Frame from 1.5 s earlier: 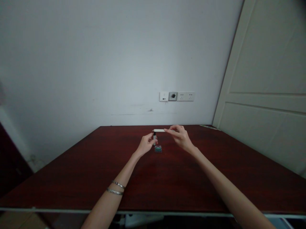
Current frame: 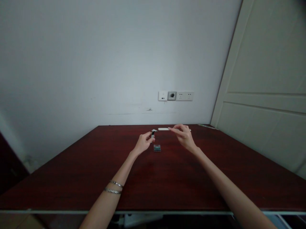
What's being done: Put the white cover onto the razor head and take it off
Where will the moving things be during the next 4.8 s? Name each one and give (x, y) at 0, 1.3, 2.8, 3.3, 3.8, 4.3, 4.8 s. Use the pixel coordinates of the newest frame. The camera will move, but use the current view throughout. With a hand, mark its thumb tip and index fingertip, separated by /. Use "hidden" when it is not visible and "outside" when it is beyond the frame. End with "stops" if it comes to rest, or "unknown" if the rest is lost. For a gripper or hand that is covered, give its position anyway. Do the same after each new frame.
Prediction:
white toothbrush: (173, 130) (171, 130) (170, 130) (171, 130) (170, 130) (166, 130) (170, 130)

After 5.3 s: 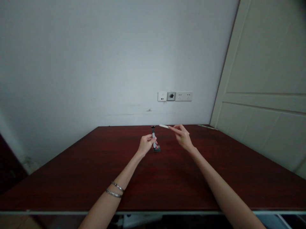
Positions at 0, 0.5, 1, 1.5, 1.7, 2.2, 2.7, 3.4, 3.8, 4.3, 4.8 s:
grey and black razor handle: (153, 137) (154, 137) (155, 138) (155, 139) (155, 139) (159, 141) (158, 141) (157, 140) (158, 140) (156, 138) (152, 137)
white toothbrush: (173, 129) (173, 128) (167, 131) (167, 134) (167, 133) (170, 131) (165, 139) (169, 133) (166, 138) (170, 133) (169, 134)
left hand: (158, 138)/(157, 141) (158, 138)/(158, 135) (158, 139)/(159, 136) (158, 139)/(159, 137) (158, 140)/(159, 138) (161, 142)/(162, 141) (161, 141)/(162, 141) (160, 141)/(161, 140) (160, 141)/(161, 140) (159, 141)/(158, 139) (154, 140)/(154, 138)
right hand: (174, 132)/(167, 127) (175, 131)/(169, 126) (168, 135)/(163, 130) (168, 136)/(162, 131) (169, 135)/(163, 130) (171, 136)/(165, 130) (169, 140)/(161, 135) (171, 139)/(164, 132) stops

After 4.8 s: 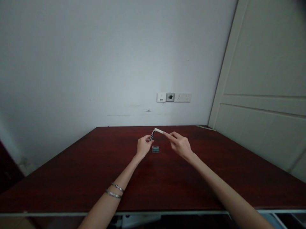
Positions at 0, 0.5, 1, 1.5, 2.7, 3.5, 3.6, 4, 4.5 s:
white toothbrush: (168, 135) (164, 141) (165, 139) (166, 136) (162, 142) (159, 148) (157, 149) (156, 146) (159, 143)
right hand: (171, 140)/(163, 134) (170, 142)/(160, 137) (169, 142)/(160, 135) (169, 142)/(161, 135) (160, 139)/(160, 141) (158, 142)/(158, 146) (157, 143)/(158, 147) (155, 141)/(156, 145) (156, 140)/(157, 143)

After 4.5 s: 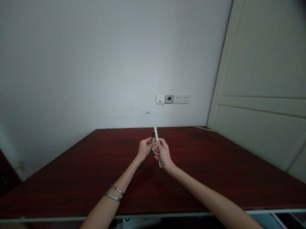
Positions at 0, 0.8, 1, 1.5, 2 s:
white toothbrush: (158, 144) (160, 149) (161, 146) (164, 138) (167, 133)
right hand: (156, 142)/(156, 145) (158, 146)/(158, 148) (159, 144)/(159, 147) (164, 139)/(161, 139) (163, 132)/(163, 133)

